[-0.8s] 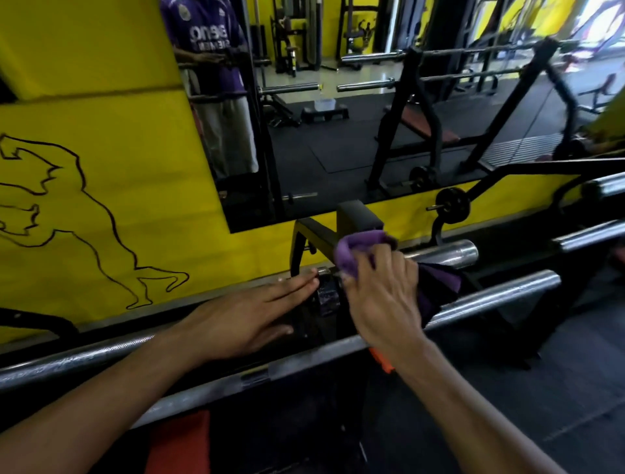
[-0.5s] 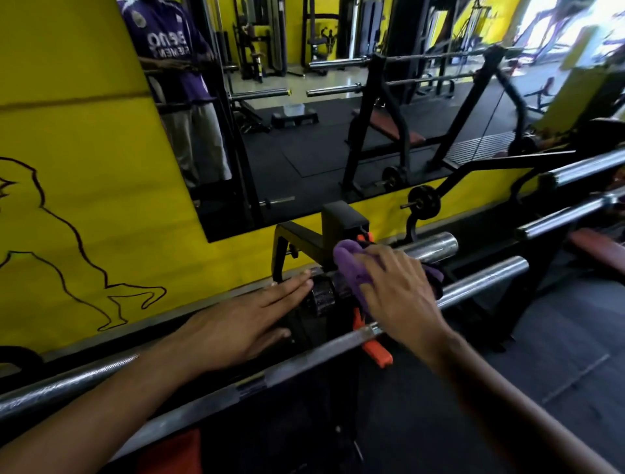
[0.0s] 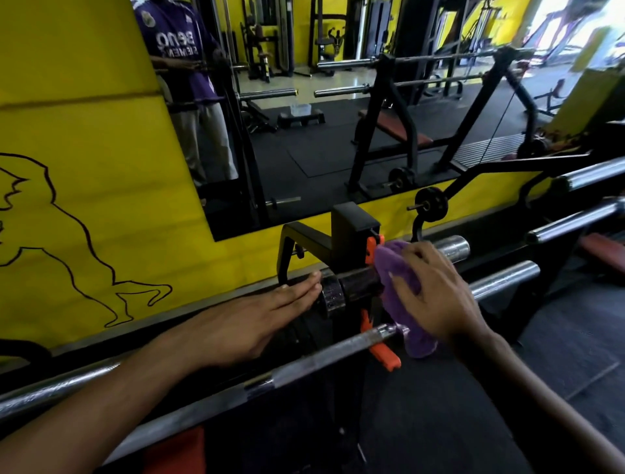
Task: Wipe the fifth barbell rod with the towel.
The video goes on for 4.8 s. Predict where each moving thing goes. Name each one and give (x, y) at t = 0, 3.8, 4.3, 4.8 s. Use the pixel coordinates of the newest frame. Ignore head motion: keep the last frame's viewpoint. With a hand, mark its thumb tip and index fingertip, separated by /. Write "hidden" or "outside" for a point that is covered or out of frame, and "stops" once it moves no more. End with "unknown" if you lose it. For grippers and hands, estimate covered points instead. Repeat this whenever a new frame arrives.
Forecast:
purple towel with black edging: (402, 293) hidden hidden (335, 307)
left hand: (272, 320)/(320, 283) (245, 330)/(281, 299) (239, 330)/(279, 298) (236, 334)/(280, 298)

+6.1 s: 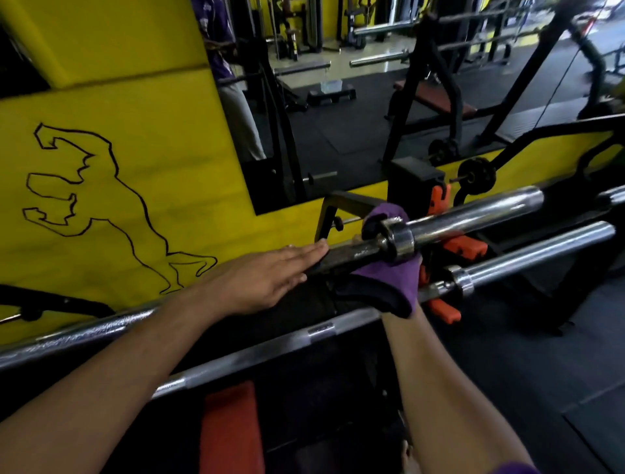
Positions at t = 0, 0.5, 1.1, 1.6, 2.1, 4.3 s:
purple towel with black edging: (388, 337) (380, 339) (350, 271) (333, 276) (354, 272) (308, 277)
left hand: (306, 277)/(329, 240) (305, 271)/(328, 238) (185, 315)/(207, 262) (193, 319)/(214, 267) (191, 323)/(219, 282) (193, 317)/(219, 279)

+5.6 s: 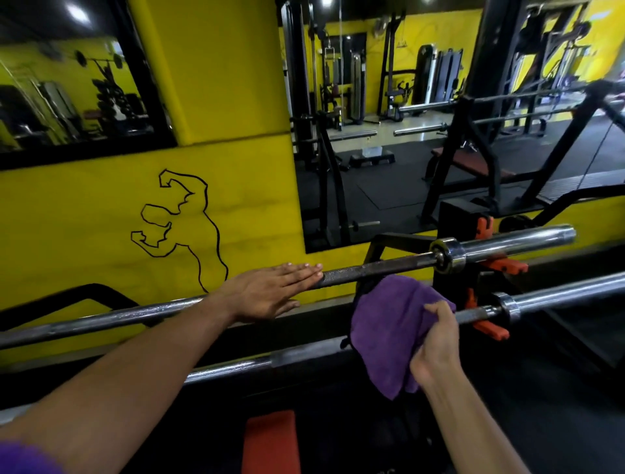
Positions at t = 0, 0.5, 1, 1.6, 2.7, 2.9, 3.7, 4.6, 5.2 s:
purple towel with black edging: (394, 332) (400, 276) (355, 284) (349, 288) (336, 196) (351, 227) (370, 291) (345, 286) (295, 281)
left hand: (302, 300)/(320, 268) (220, 295)/(213, 265) (219, 286)/(209, 266) (217, 284)/(206, 267) (218, 273)/(196, 262) (218, 267)/(189, 264) (204, 275)/(178, 270) (200, 278)/(163, 274) (123, 298)/(97, 300)
right hand: (420, 301)/(413, 296) (398, 245)/(387, 252) (325, 259)/(346, 273) (312, 262)/(330, 272) (329, 162)/(325, 170) (332, 205)/(326, 222) (326, 270)/(332, 296) (308, 264)/(320, 288) (331, 300)/(288, 290)

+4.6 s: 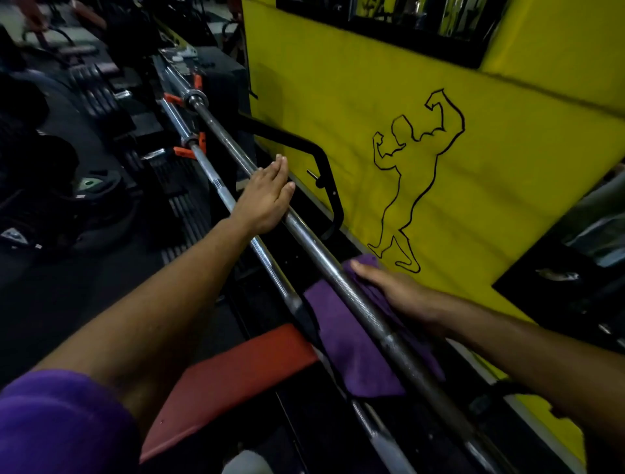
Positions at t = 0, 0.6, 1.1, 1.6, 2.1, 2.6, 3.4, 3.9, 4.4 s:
purple towel with black edging: (359, 327) (302, 257) (285, 234) (274, 212) (255, 186) (282, 215) (290, 239) (206, 305) (221, 246)
left hand: (291, 185)/(283, 160) (251, 154)/(249, 144) (244, 143)/(241, 131) (243, 144)/(239, 131) (242, 144)/(239, 130) (242, 143)/(239, 131) (253, 244)/(259, 195) (223, 297)/(235, 271) (204, 243)/(228, 231)
right hand: (350, 265)/(342, 298) (296, 309)/(294, 256) (280, 241)/(292, 188) (286, 239)/(270, 184) (268, 213)/(253, 163) (289, 240)/(280, 185) (283, 270)/(267, 233) (188, 295)/(225, 247) (212, 202)/(232, 206)

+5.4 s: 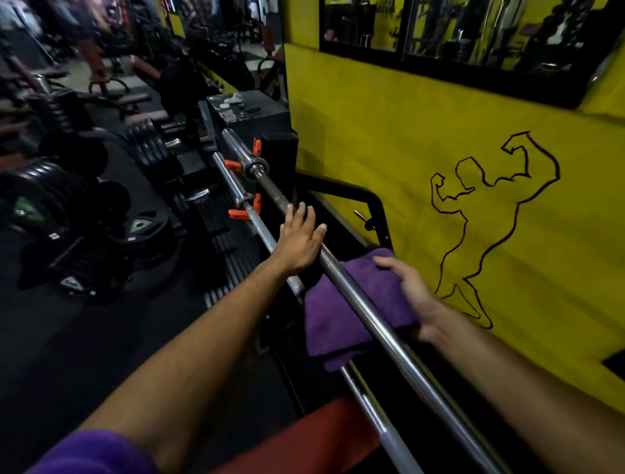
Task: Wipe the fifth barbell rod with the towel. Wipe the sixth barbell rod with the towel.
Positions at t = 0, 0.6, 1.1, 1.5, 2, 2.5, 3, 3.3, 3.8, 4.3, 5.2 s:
purple towel with black edging: (356, 308) (402, 391) (391, 375) (364, 334) (413, 404) (351, 318) (437, 410) outside outside hidden hidden
left hand: (321, 227)/(309, 210) (315, 227)/(303, 212) (317, 229)/(304, 213) (314, 228)/(301, 213) (318, 228)/(305, 211) (314, 227)/(300, 212) (305, 296)/(287, 268) outside/(197, 459) outside unknown
right hand: (370, 260)/(358, 272) (401, 350)/(387, 371) (376, 327)/(378, 344) (356, 310)/(351, 326) (385, 359)/(380, 358) (335, 304)/(341, 303) (435, 437)/(439, 374) outside outside unknown

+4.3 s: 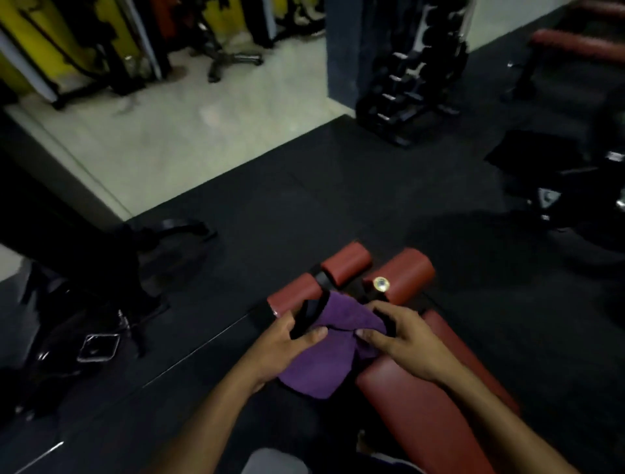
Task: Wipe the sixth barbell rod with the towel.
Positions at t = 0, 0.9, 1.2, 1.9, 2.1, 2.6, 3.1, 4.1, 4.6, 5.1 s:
purple towel with black edging: (330, 344) (200, 197) (225, 148) (297, 96) (327, 106) (441, 147) (539, 182) outside hidden hidden
left hand: (326, 329)/(327, 304) (186, 177)/(194, 174) (217, 134)/(224, 131) (305, 77)/(314, 81) (342, 85)/(348, 88) (445, 122)/(450, 126) (570, 147)/(574, 152) outside unknown
right hand: (361, 331)/(358, 324) (217, 170)/(218, 167) (239, 131)/(243, 131) (309, 80)/(320, 86) (348, 97)/(350, 101) (463, 144)/(467, 143) (574, 187)/(576, 185) outside unknown

